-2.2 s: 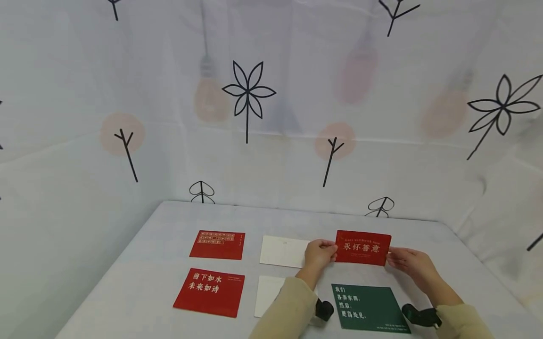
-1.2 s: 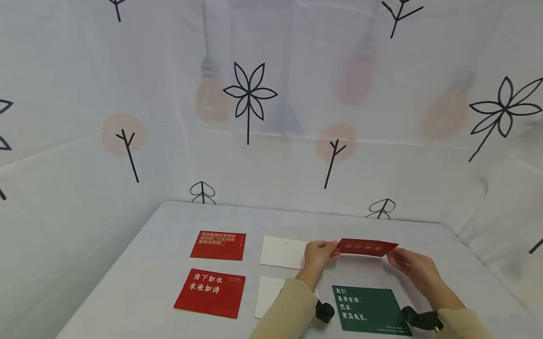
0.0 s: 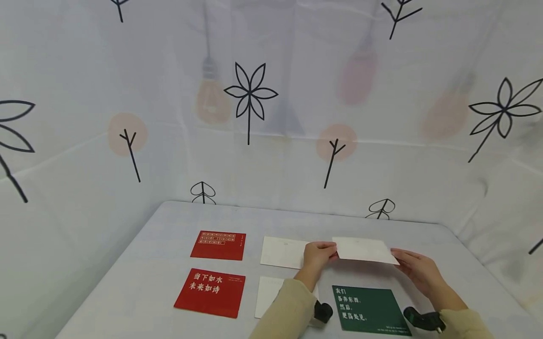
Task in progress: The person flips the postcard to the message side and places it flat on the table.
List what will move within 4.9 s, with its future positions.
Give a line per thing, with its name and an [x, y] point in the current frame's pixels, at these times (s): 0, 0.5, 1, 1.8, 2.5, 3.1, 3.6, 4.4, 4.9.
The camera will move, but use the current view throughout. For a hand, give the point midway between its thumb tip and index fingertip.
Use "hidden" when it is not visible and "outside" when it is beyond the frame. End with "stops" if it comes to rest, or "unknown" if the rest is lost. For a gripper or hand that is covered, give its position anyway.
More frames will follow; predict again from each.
red postcard with one line of large characters: [366, 250] [365, 251] [363, 255] [359, 260] stops
left hand: [345, 247] [344, 247] [344, 253] [342, 260] [342, 263] [342, 260] [343, 265] [345, 273] [344, 277]
right hand: [398, 252] [398, 253] [398, 256] [393, 266] [393, 267] [397, 266] [400, 270] [404, 279] [406, 287]

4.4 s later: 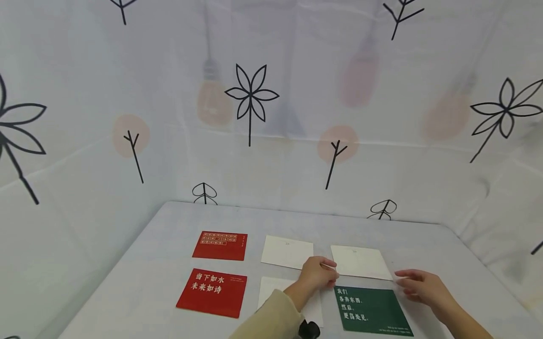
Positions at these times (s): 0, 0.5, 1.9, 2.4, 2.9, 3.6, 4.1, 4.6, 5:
green postcard: [372, 311] [372, 311] [372, 311] [372, 305] [373, 298] [375, 288] [377, 286] [378, 287] [380, 295]
left hand: [346, 273] [345, 277] [345, 293] [350, 290] [353, 288] stops
right hand: [405, 279] [407, 288] [408, 306] [409, 308] unknown

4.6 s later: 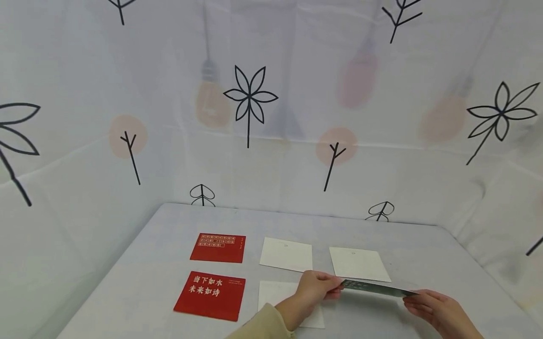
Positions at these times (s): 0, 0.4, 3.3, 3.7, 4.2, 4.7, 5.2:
green postcard: [378, 288] [379, 297] [372, 316] stops
left hand: [350, 284] [351, 287] [347, 305] [349, 304] [343, 296] [325, 289] [311, 283]
right hand: [416, 295] [415, 296] [413, 314] [413, 311] [400, 304] [382, 293] [362, 283]

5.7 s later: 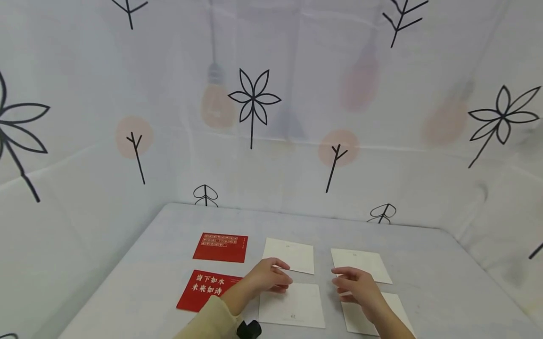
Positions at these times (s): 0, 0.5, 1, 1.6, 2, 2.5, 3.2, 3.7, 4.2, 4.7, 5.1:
left hand: [298, 276] [282, 274] [266, 268] [245, 260] [231, 256] [218, 252] [199, 240] [198, 239] [199, 239] stops
right hand: [341, 277] [323, 271] [309, 266] [292, 259] [282, 256] [269, 255] [260, 245] [256, 243] [255, 247] stops

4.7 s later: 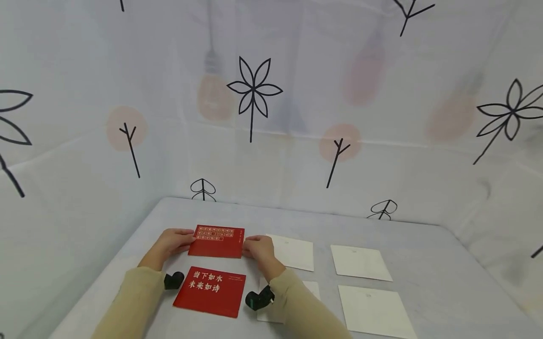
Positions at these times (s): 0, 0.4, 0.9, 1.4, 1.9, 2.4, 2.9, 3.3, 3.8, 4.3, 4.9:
red postcard with small boxed characters: [216, 241] [218, 237] [217, 233] [218, 230] [218, 234] [218, 233] [218, 236] [218, 238] [217, 240] stops
right hand: [251, 243] [250, 242] [251, 236] [252, 232] [251, 234] [252, 233] [251, 238] [250, 242] [248, 246] stops

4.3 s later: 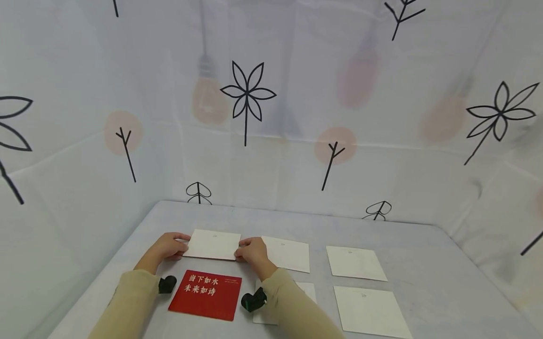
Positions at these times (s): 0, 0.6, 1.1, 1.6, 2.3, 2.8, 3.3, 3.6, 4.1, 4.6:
left hand: [193, 246] [192, 246] [191, 250] [189, 257] [190, 266] [189, 273] [188, 278] stops
right hand: [243, 251] [243, 250] [243, 253] [242, 260] [240, 273] [244, 282] stops

